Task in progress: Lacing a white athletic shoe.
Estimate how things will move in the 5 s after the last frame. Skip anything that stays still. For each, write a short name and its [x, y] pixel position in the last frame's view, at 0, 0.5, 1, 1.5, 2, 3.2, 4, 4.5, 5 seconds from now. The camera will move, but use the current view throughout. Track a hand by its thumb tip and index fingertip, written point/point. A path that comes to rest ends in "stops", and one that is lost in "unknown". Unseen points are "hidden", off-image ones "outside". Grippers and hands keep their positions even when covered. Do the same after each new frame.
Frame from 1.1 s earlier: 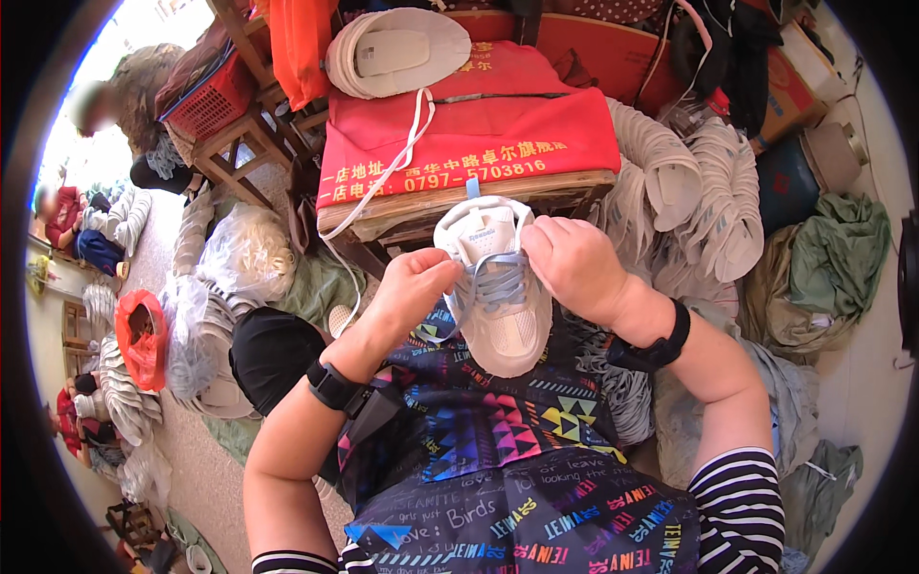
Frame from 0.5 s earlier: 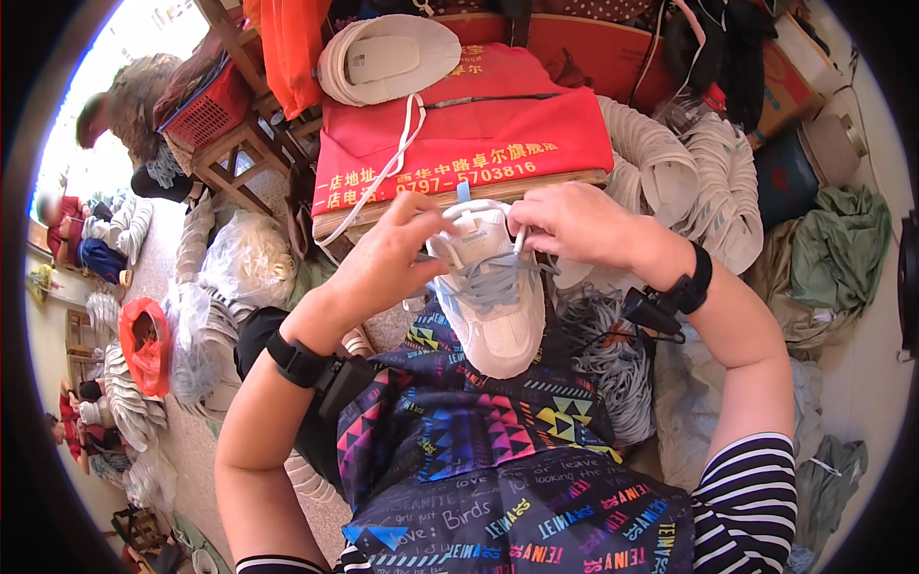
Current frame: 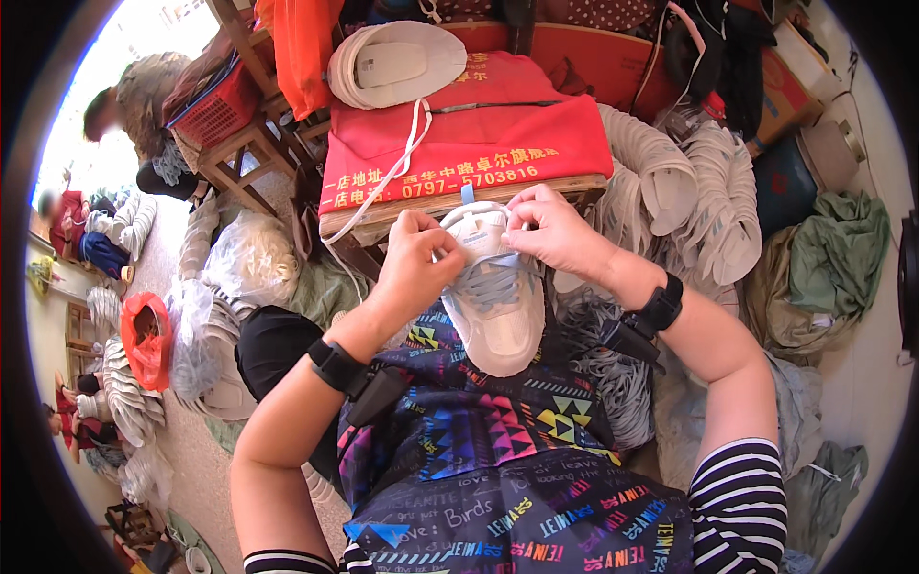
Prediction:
white unlaced shoe upper: hidden hidden hidden hidden hidden hidden [439, 285] [444, 281] [381, 327]
left hand: [462, 256]/[455, 257] [464, 175]/[473, 178] [399, 194]/[421, 200] [401, 239]/[419, 255] [446, 267]/[449, 288] [482, 234]/[474, 234] [420, 306]/[415, 283] [430, 321]/[433, 308] [375, 293]/[370, 294]
right hand: [504, 244]/[513, 238] [474, 221]/[470, 234] [538, 154]/[519, 144] [537, 232]/[533, 230] [530, 238]/[528, 220] [531, 234]/[517, 225] [492, 208]/[491, 212] [494, 199]/[492, 204] [487, 195]/[483, 199]

